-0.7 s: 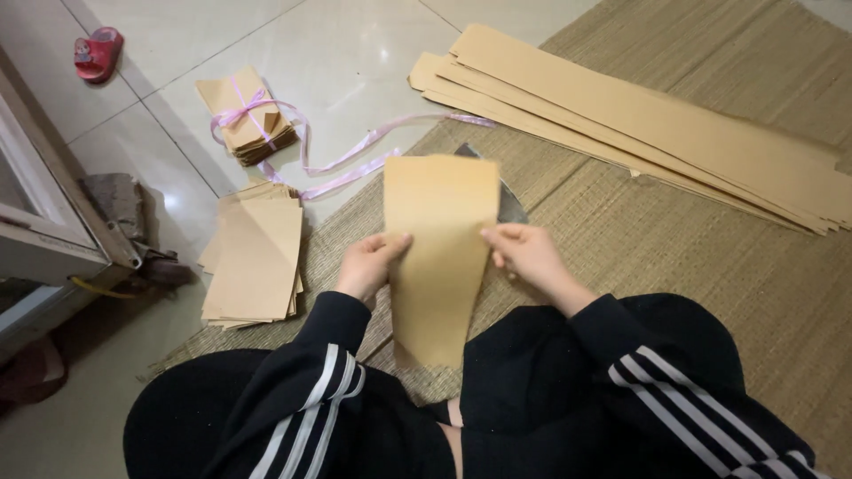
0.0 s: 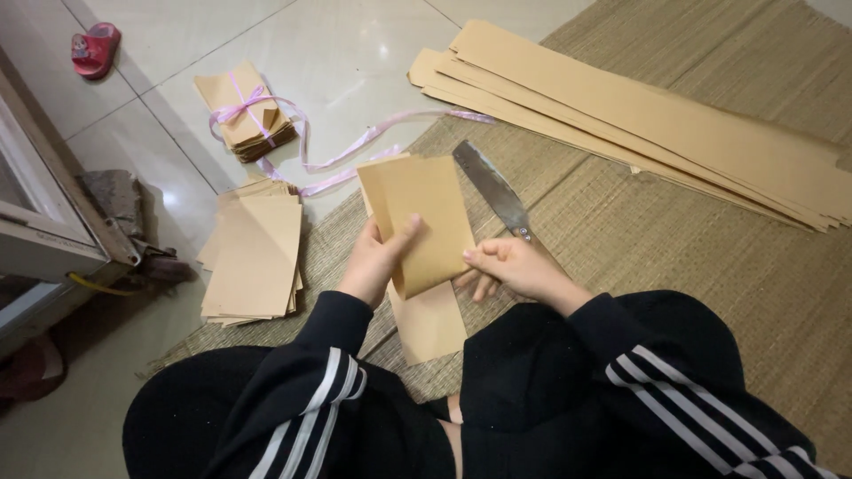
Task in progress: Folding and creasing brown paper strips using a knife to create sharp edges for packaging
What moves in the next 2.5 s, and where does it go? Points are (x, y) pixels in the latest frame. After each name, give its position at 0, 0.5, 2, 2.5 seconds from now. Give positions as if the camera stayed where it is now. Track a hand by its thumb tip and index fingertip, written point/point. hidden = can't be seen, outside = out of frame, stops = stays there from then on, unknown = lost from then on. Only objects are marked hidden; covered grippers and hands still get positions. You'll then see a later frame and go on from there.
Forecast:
brown paper strip: (419, 224) (449, 265) (471, 252) (440, 225)
left hand: (417, 216)/(406, 212) (444, 254)/(439, 263) (438, 281)/(429, 278) (373, 209)/(383, 215)
right hand: (464, 253)/(464, 268) (480, 231)/(496, 190) (506, 207)/(506, 204) (504, 209)/(504, 207)

